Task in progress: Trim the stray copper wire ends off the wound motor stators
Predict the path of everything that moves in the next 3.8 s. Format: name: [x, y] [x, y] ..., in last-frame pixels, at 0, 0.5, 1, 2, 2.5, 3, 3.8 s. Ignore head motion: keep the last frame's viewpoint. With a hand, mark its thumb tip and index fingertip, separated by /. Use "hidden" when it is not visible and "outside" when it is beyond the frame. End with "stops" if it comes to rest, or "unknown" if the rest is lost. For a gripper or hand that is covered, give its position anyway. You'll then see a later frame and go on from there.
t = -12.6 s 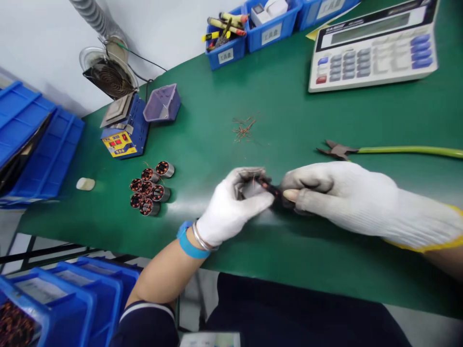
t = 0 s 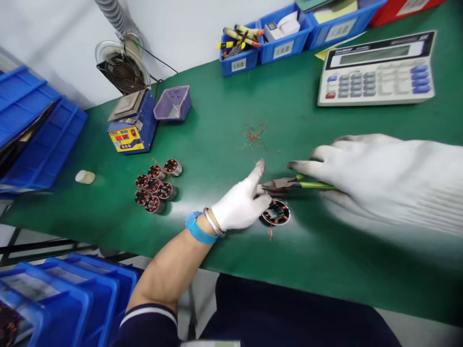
copper-wound motor stator: [276, 212] [275, 212] [275, 212] [293, 173] outside hidden hidden
copper-wound motor stator: [173, 168] [173, 168] [173, 168] [185, 154] [203, 158] [273, 198] [286, 205]
green-handled cutting pliers: hidden hidden [339, 188] [378, 172] stops
left hand: [315, 194]/[305, 157] [319, 196]/[304, 156] [304, 188]/[289, 149] [233, 162]/[223, 163] [249, 165]/[230, 156] [312, 212]/[315, 172] [347, 222]/[314, 164]

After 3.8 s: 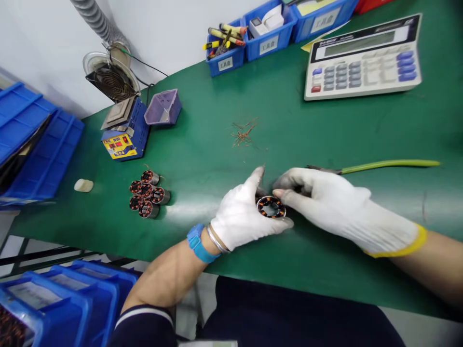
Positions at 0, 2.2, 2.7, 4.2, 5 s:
copper-wound motor stator: [271, 207] [266, 209] [264, 206] [287, 213] [276, 202]
left hand: [335, 220]/[303, 163] [314, 222]/[316, 199] [314, 218]/[309, 197] [323, 215]/[322, 210] [334, 215]/[325, 195]

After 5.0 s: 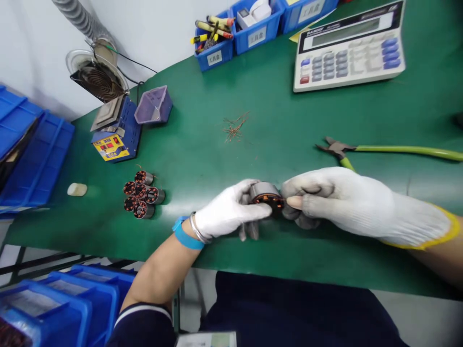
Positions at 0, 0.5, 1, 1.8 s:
copper-wound motor stator: [266, 199] [269, 210] [265, 212] [256, 197]
left hand: [324, 208]/[317, 188] [300, 181]/[299, 206] [296, 175]/[291, 198] [309, 201]/[305, 178]
right hand: [320, 207]/[336, 209] [327, 211]/[349, 218] [317, 204]/[332, 215] [315, 186]/[320, 190]

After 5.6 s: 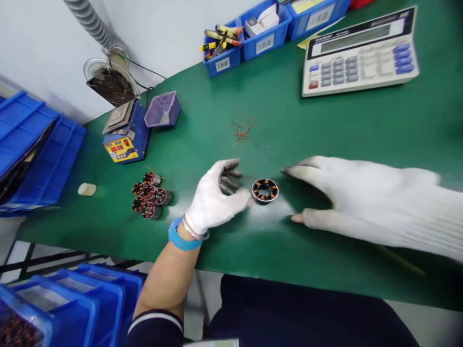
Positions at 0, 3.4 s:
copper-wound motor stator: [265, 191] [279, 226]
left hand: [298, 192]/[285, 161] [305, 182]/[296, 184]
right hand: [333, 201]/[327, 170] [320, 224]/[305, 206]

